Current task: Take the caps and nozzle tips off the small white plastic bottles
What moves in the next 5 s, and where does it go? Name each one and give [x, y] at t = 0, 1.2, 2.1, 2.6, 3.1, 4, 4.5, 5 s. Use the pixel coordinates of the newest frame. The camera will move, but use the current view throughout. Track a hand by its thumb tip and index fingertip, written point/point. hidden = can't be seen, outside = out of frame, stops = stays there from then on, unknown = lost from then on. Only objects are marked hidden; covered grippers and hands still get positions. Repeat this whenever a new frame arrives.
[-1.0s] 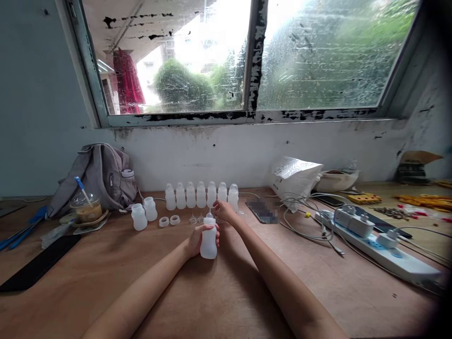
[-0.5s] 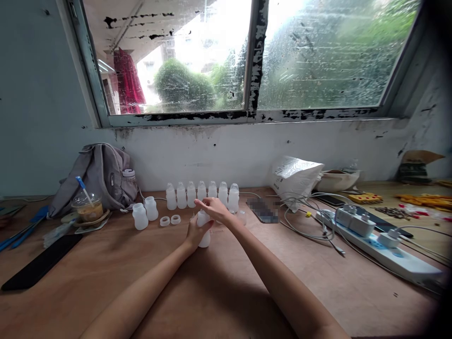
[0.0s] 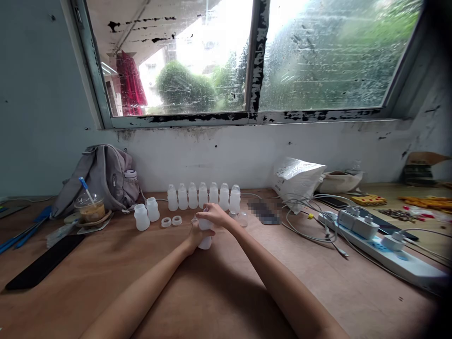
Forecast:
small white plastic bottle: [205, 237] [197, 224] [196, 225] [167, 198] [163, 205] stops
white screw ring cap: [205, 223] [207, 207] [209, 213] [213, 224] [210, 230] [204, 218] [201, 216] [189, 216]
clear nozzle tip: hidden hidden [210, 207] [213, 218] [210, 225] [205, 214] [208, 212] [210, 210]
left hand: [214, 232]/[211, 226] [204, 211]/[210, 214] [199, 217]/[201, 211] [172, 193]/[167, 188] [168, 200]/[162, 194] [205, 223]/[203, 211] [202, 223]/[200, 216] [191, 221]/[190, 213]
right hand: [197, 215]/[204, 216] [208, 197]/[213, 204] [211, 205]/[209, 204] [212, 217]/[210, 217] [209, 230]/[208, 224] [206, 214]/[207, 215] [208, 212]/[202, 213] [212, 210]/[208, 204]

